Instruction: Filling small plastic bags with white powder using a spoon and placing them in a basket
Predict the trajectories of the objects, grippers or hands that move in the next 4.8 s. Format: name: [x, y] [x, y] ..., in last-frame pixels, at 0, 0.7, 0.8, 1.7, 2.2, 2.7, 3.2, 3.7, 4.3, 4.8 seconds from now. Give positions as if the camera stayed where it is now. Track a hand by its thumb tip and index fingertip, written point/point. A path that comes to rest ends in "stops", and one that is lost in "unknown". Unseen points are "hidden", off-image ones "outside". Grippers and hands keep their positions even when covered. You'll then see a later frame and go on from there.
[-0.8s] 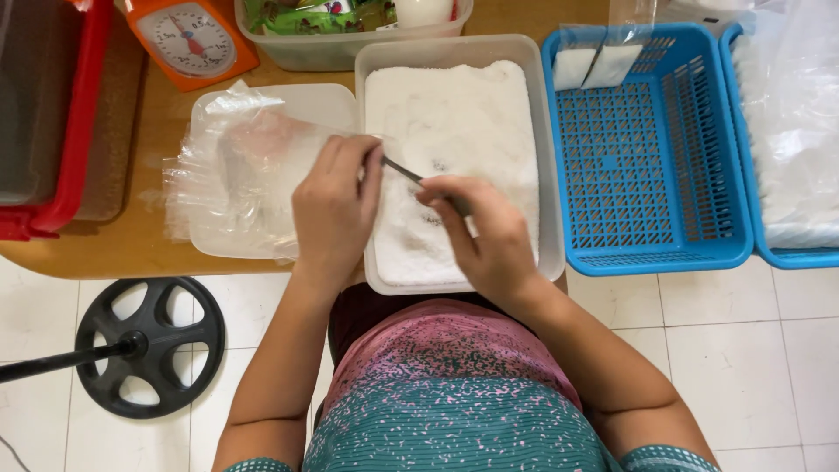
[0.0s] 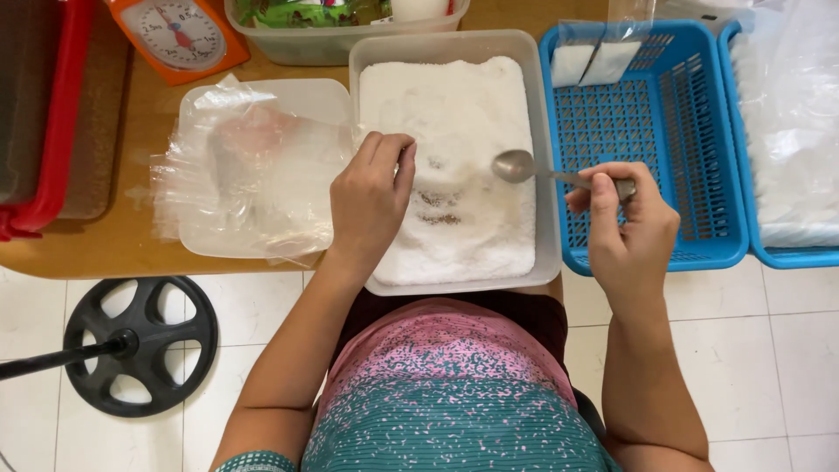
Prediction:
metal spoon: [557, 176] [477, 168] [475, 167] [492, 176] [452, 171] [472, 163] [532, 171] [470, 164] [515, 167] [491, 175]
left hand: [409, 145]/[409, 146] [409, 146]/[409, 147] [408, 145]/[408, 147] [408, 146]/[408, 147] [403, 146]/[403, 144] [394, 132]/[395, 131] [409, 142]/[409, 144] stops
right hand: [602, 174]/[584, 178] [499, 178]/[491, 170] [501, 176]/[493, 168] [551, 194]/[536, 185] [479, 188]/[469, 177] [518, 182]/[501, 177] [565, 176]/[552, 177] [494, 174]/[488, 166] [571, 178]/[556, 171] [543, 187]/[528, 179]

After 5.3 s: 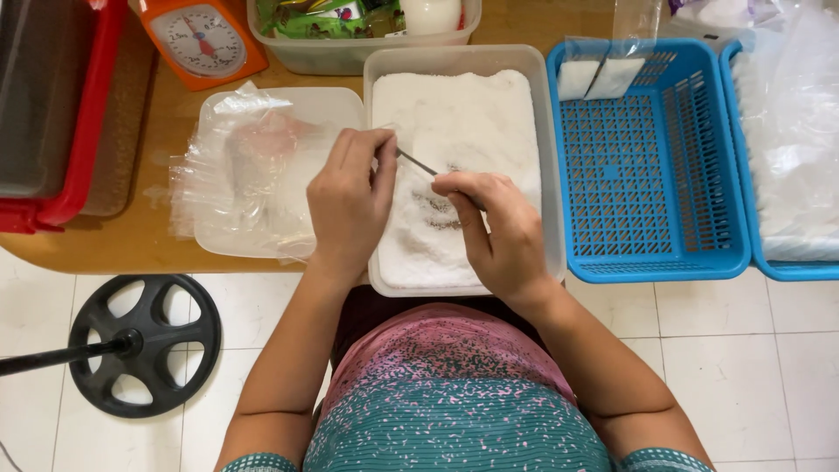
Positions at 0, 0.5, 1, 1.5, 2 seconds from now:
metal spoon: [422, 167] [541, 178] [521, 188] [483, 174] [514, 185]
small clear plastic bag: [385, 156] [409, 162] stops
left hand: [392, 140]/[394, 139] [417, 146]/[419, 147] stops
right hand: [454, 191]/[439, 179] [586, 181]/[569, 185] [550, 184]/[539, 186] [512, 182]/[504, 175] [568, 197]/[555, 190]

